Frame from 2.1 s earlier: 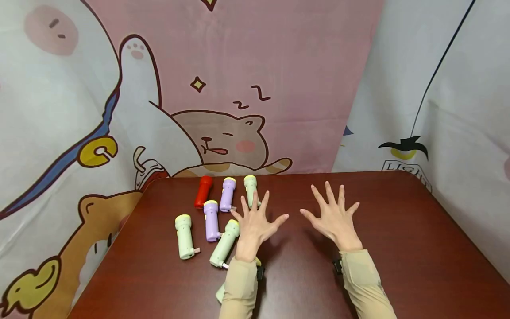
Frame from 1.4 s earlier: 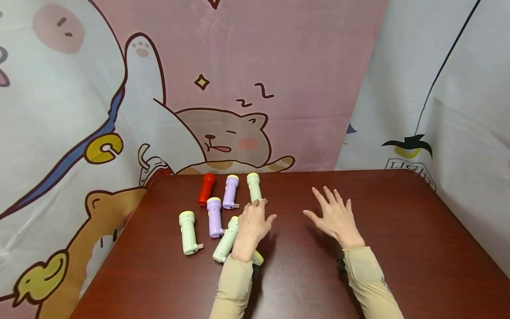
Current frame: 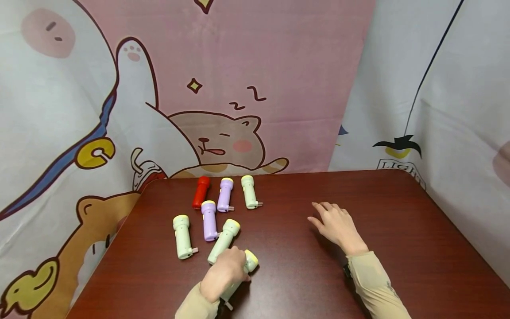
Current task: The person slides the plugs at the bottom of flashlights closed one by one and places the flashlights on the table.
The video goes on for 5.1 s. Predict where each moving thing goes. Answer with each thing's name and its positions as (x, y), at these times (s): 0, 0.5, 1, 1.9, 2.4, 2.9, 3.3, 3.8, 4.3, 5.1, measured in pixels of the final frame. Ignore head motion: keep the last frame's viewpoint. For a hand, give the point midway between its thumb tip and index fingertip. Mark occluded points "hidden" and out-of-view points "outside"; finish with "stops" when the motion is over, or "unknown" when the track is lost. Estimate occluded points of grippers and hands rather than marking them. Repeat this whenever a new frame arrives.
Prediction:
pale green flashlight: (237, 276) (244, 259) (253, 231) (260, 208) (262, 203) (265, 204) (265, 202) (267, 201) stops
left hand: (247, 277) (252, 260) (258, 230) (262, 205) (265, 201) (268, 200) (269, 199) (270, 198) stops
right hand: (314, 211) (314, 209) (308, 207) (290, 212) (285, 216) stops

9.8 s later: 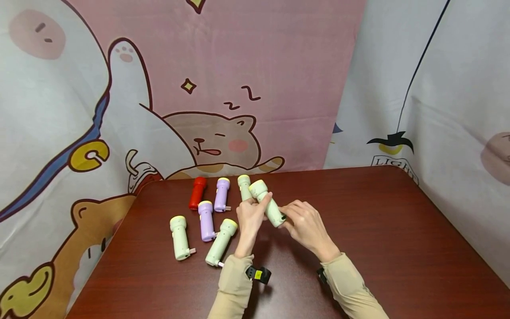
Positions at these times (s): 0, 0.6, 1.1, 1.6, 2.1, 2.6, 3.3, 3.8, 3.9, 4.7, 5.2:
pale green flashlight: (268, 204) (269, 204) (275, 202) (283, 200) (303, 199) (327, 208) (336, 212) stops
left hand: (271, 201) (273, 201) (280, 202) (288, 202) (308, 202) (332, 211) (342, 213) (339, 214) (335, 214) (308, 203) (282, 201)
right hand: (282, 217) (283, 219) (292, 218) (298, 216) (331, 200) (359, 193) (357, 195) (353, 196) (351, 196) (342, 198) (339, 204)

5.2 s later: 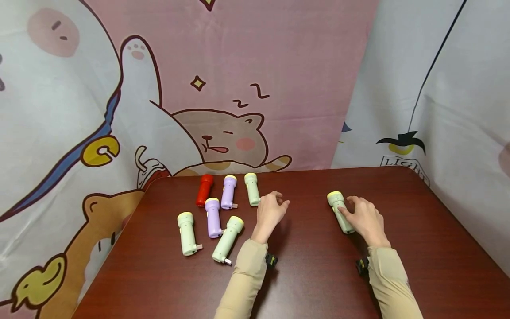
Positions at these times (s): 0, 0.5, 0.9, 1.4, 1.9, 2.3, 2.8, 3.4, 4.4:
left hand: (289, 200) (266, 208) (249, 215) (234, 228) (235, 233) (235, 236) (232, 234) (231, 234) (238, 237)

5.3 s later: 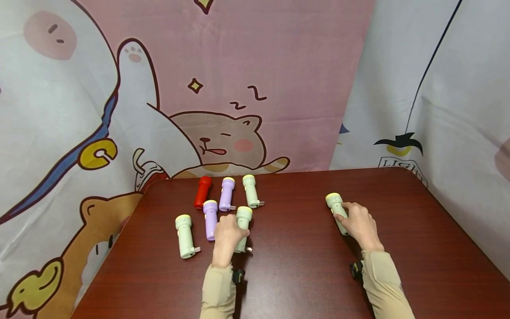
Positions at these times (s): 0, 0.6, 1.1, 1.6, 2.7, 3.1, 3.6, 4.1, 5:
pale green flashlight: (241, 230) (247, 223) (253, 219) (257, 217) (261, 213) (263, 211) (267, 210) stops
left hand: (245, 232) (252, 226) (256, 221) (261, 220) (264, 213) (266, 210) (270, 209) stops
right hand: (342, 210) (342, 210) (342, 210) (342, 209) (319, 204) (304, 209) (289, 219) (284, 222) (283, 222)

